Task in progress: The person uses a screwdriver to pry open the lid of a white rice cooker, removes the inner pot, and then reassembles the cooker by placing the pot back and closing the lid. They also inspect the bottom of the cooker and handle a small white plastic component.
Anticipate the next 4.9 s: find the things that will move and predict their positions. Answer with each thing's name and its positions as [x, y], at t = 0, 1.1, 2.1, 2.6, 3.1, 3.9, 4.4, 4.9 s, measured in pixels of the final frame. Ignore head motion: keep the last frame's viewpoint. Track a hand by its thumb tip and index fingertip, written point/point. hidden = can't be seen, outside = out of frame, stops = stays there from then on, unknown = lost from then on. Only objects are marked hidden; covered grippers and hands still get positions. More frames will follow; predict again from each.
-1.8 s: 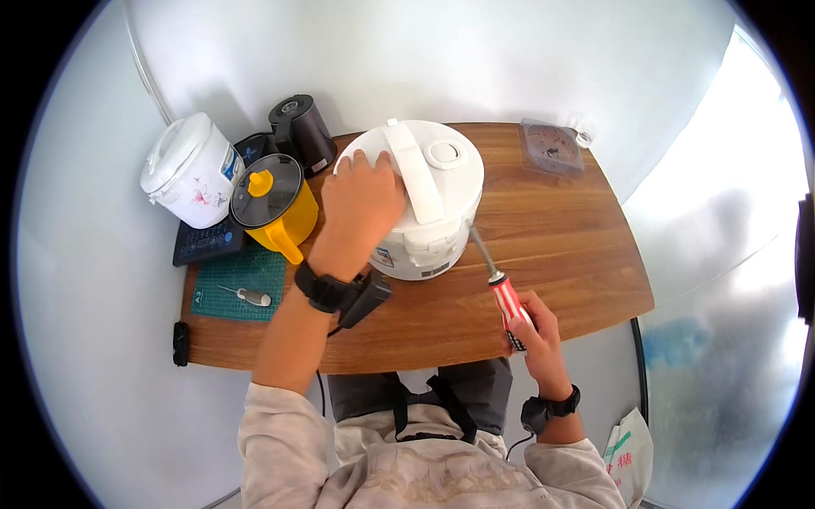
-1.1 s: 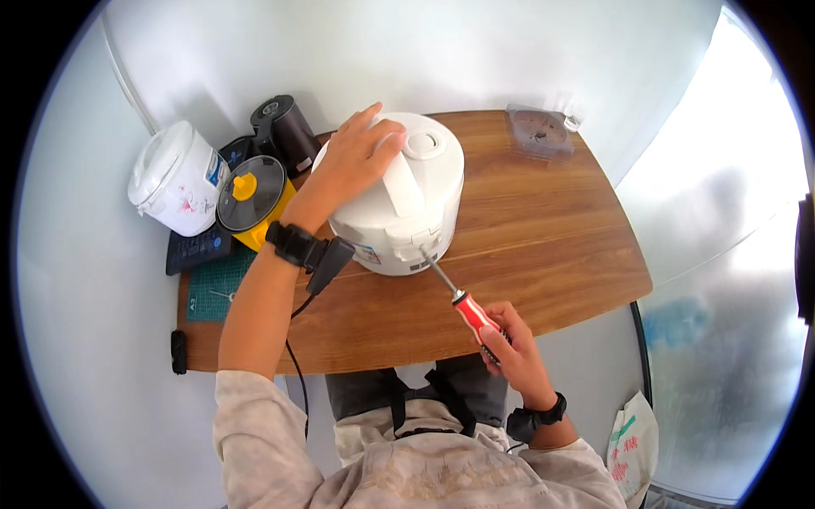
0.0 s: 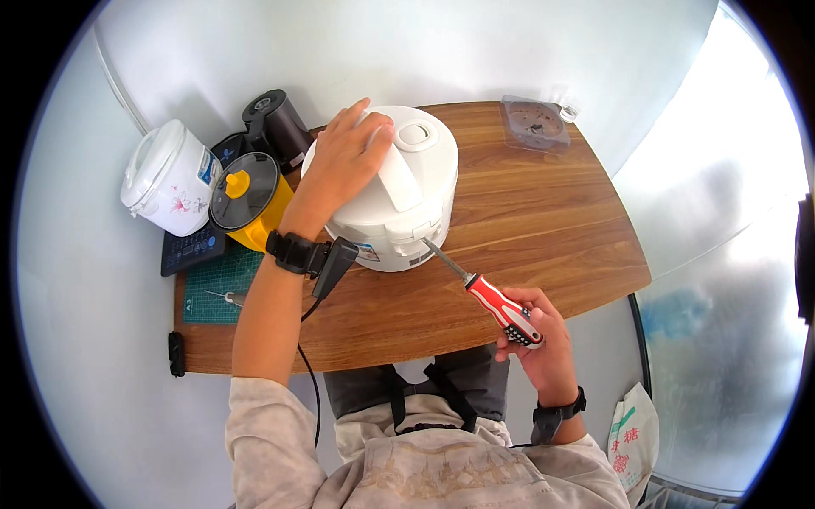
screwdriver with stars-and-stripes handle: [485, 293] [477, 291] [482, 280] [490, 272] [491, 273] [500, 271] [495, 273] [494, 275]
right hand: [527, 310]/[504, 293] [516, 314]/[502, 301] [502, 322]/[502, 283] [524, 277]/[495, 271] [508, 298]/[513, 275] [519, 299]/[536, 276] [523, 303]/[539, 276] [520, 309]/[536, 284]

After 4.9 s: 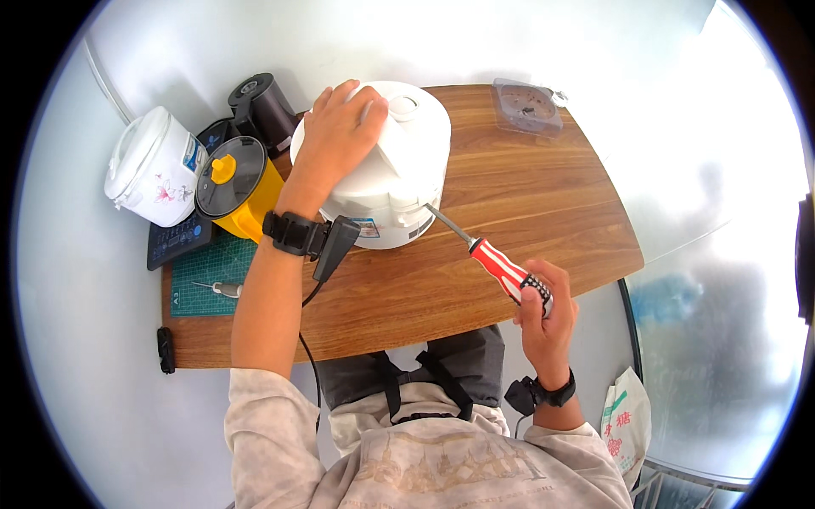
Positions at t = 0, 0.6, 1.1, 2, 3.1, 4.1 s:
left hand: [374, 104]/[370, 103] [377, 109]/[377, 102] [372, 105]/[370, 104] [370, 104]/[369, 100] [466, 266]/[469, 268] [426, 219]/[448, 211]
right hand: [518, 291]/[533, 265] [516, 292]/[539, 270] [517, 285]/[536, 263] [506, 291]/[522, 266] [498, 307]/[508, 282] [505, 293]/[519, 270]

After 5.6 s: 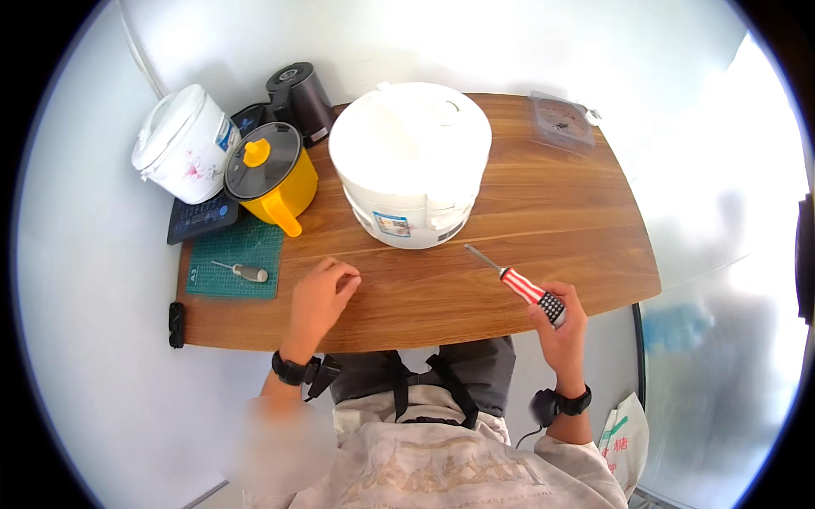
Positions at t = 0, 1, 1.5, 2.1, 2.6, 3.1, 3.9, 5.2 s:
screwdriver with stars-and-stripes handle: [517, 282] [521, 251] [521, 252] stops
small white plastic hinge cover: [446, 218] [446, 218] [446, 218] [448, 219] [465, 219] [468, 229] [467, 225] [571, 264]
left hand: [357, 280]/[354, 276] [350, 274]/[342, 273] [336, 221]/[329, 210] [435, 140]/[430, 108] [430, 141]/[430, 111] [434, 141]/[428, 109] [425, 143]/[427, 115] [404, 143]/[434, 114]
right hand: [532, 307]/[543, 291] [524, 270]/[540, 270] [515, 274]/[536, 252] [427, 230]/[479, 183] [434, 229]/[481, 200] [440, 241]/[487, 208] [439, 240]/[487, 202] [564, 258]/[592, 235]

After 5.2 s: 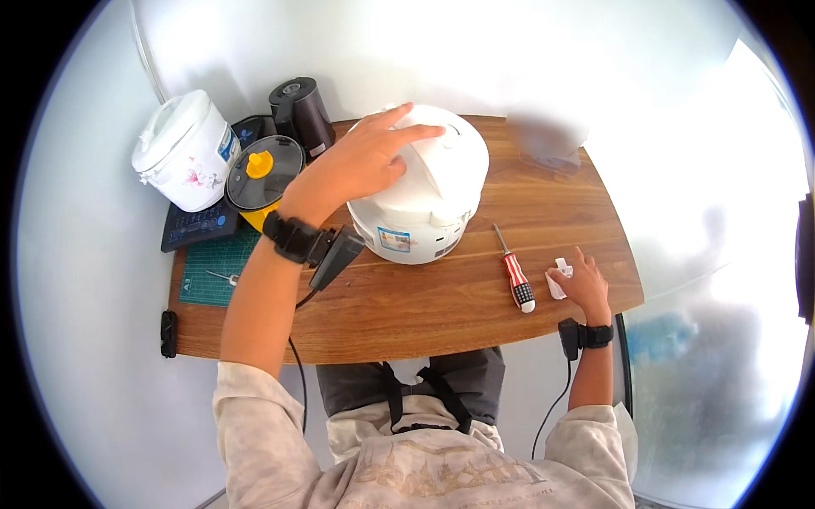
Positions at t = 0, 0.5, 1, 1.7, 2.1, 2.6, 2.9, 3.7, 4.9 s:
large white rice cooker with hinged lid: [415, 186] [416, 185] [422, 192] [424, 198] [420, 199] [423, 190] [426, 195] [429, 200] [435, 199]
left hand: [407, 163]/[436, 137] [400, 149]/[427, 135] [418, 164]/[433, 142] [362, 159]/[362, 144] [362, 164]/[359, 149] [373, 174]/[374, 152] [377, 193]/[371, 156] [385, 205]/[383, 177] [392, 225]/[384, 207]
right hand: [551, 273]/[577, 251] [538, 265]/[555, 242] [505, 231]/[515, 201] [415, 153]/[377, 123] [418, 149]/[383, 128] [461, 116]/[441, 70] [533, 116]/[553, 66] [566, 106]/[576, 96] [541, 140]/[546, 102]

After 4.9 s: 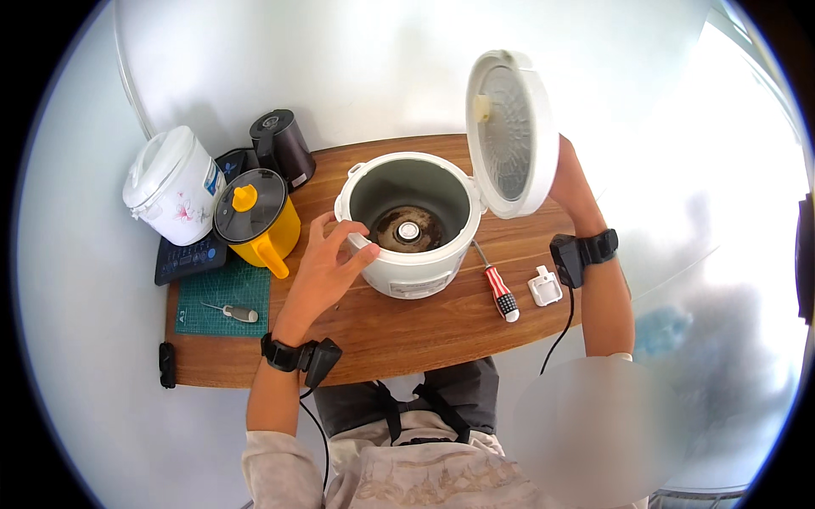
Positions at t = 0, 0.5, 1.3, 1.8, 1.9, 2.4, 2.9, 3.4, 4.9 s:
large white rice cooker with hinged lid: [411, 221] [413, 229] [409, 237] [406, 240] [406, 241] [398, 233] [399, 223] [396, 230] [404, 249]
left hand: [373, 249]/[364, 233] [379, 272]/[368, 247] [386, 296]/[382, 274] [400, 307]/[392, 284] [400, 307]/[391, 285] [372, 297]/[375, 265] [329, 204]/[351, 199] [325, 250]/[336, 246] [394, 321]/[398, 301]
right hand: [509, 155]/[512, 117] [497, 151]/[501, 101] [503, 155]/[499, 126] [570, 121]/[539, 119] [560, 123]/[530, 121] [453, 226]/[466, 170] [429, 256]/[430, 209] [425, 286]/[419, 248] [548, 136]/[528, 130]

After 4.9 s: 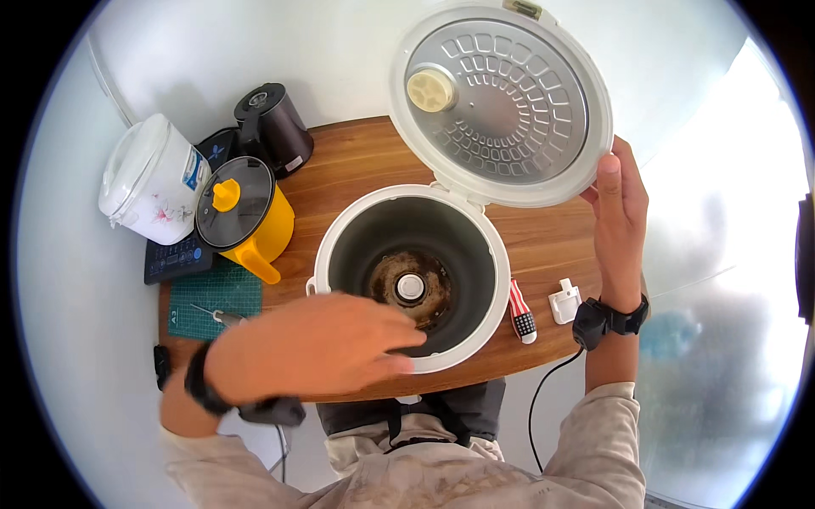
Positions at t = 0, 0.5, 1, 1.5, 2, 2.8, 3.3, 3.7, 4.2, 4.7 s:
large white rice cooker with hinged lid: [414, 274] [429, 266] [431, 261] [435, 261] [428, 274] [415, 274] [410, 280] stops
left hand: [399, 363]/[405, 334] [384, 296]/[384, 291] [372, 301]/[381, 293] [386, 316]/[390, 297] [399, 287]/[400, 287] [367, 263]/[332, 207] [360, 270]/[345, 216] [358, 272]/[348, 215] [359, 272]/[353, 212] [356, 279]/[354, 214]
right hand: [614, 151]/[582, 132] [605, 164]/[579, 134] [604, 175]/[579, 136] [601, 172]/[579, 134] [599, 162]/[584, 127] [428, 313]/[440, 283] [434, 279]/[400, 242] [435, 281]/[420, 267] [445, 302]/[432, 274] [466, 322]/[413, 267]

